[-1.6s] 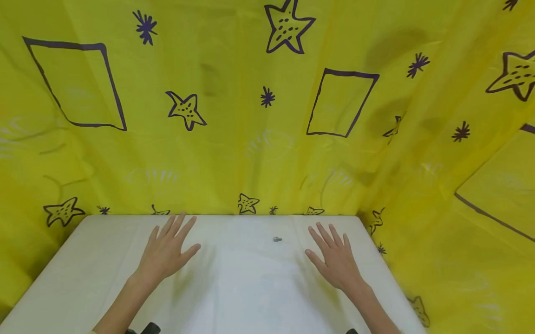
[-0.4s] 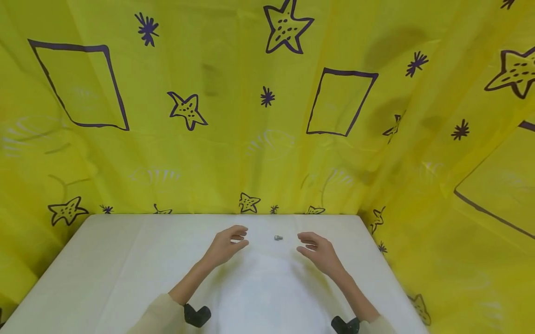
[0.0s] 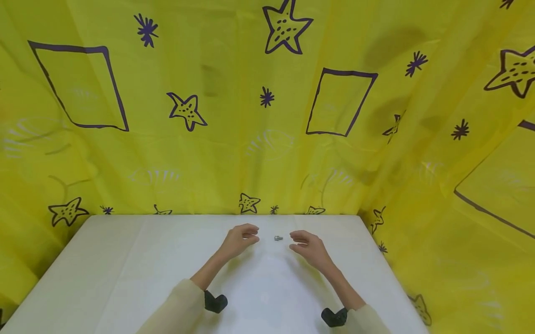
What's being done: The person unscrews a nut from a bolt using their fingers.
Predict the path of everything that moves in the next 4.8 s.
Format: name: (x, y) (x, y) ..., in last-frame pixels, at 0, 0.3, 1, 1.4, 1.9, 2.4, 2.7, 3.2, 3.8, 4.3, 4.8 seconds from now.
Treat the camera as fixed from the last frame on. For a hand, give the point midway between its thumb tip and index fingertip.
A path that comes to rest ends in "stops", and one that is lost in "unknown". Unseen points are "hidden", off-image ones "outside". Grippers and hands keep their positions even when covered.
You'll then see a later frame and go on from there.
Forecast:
small silver bolt: (279, 238) (279, 238) (279, 238) (279, 238) (278, 238) (277, 239) (276, 238) (275, 235) (267, 236) (259, 241) (255, 245)
small silver nut: (277, 238) (277, 238) (277, 238) (277, 238) (278, 238) (277, 239) (276, 238) (275, 235) (267, 236) (259, 241) (255, 245)
left hand: (262, 236) (266, 235) (273, 236) (279, 236) (280, 239) (280, 240) (279, 239) (278, 237) (270, 238) (263, 244) (256, 248)
right hand: (294, 241) (289, 237) (284, 238) (284, 239) (284, 239) (284, 240) (282, 239) (280, 237) (273, 238) (266, 242) (260, 246)

